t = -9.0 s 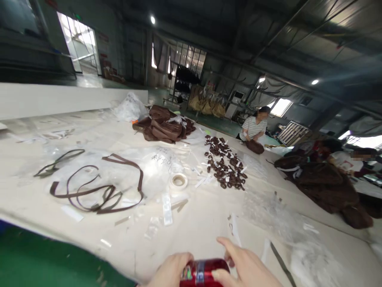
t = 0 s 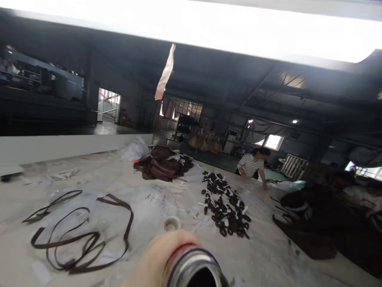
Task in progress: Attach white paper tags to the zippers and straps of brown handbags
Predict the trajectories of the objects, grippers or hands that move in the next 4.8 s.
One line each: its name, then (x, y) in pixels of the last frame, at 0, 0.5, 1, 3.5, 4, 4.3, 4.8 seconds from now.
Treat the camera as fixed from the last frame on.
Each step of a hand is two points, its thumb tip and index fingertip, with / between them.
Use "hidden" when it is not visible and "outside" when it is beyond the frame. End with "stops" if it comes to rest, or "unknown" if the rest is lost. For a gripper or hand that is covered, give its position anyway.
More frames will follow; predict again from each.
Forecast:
red thermos bottle: (190, 267) outside outside hidden hidden hidden outside

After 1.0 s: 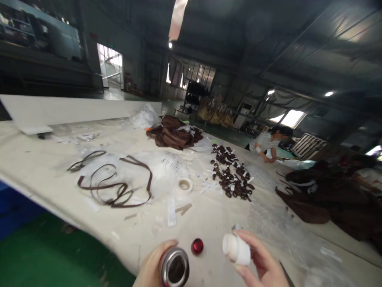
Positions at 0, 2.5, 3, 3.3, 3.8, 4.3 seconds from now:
red thermos bottle: (172, 266) hidden hidden hidden (154, 273) (159, 274)
red thermos cap: (198, 246) (198, 246) (198, 246) (198, 246) (198, 246) (199, 236)
white thermos stopper: (236, 250) hidden hidden hidden (180, 251) (184, 256)

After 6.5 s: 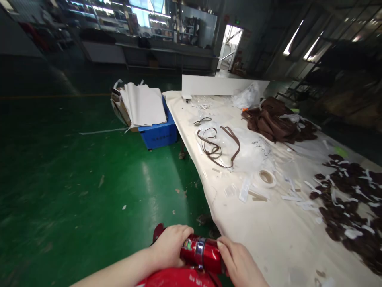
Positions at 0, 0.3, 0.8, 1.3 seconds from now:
red thermos bottle: (181, 246) (167, 243) (152, 234) (147, 225)
red thermos cap: (211, 256) (192, 247) (157, 234) (147, 221)
left hand: (187, 266)/(192, 240) (171, 260)/(180, 234) (154, 248)/(166, 222) (148, 239)/(158, 217)
right hand: (218, 242)/(216, 257) (205, 267)/(198, 237) (180, 224)/(182, 234) (174, 221)/(177, 215)

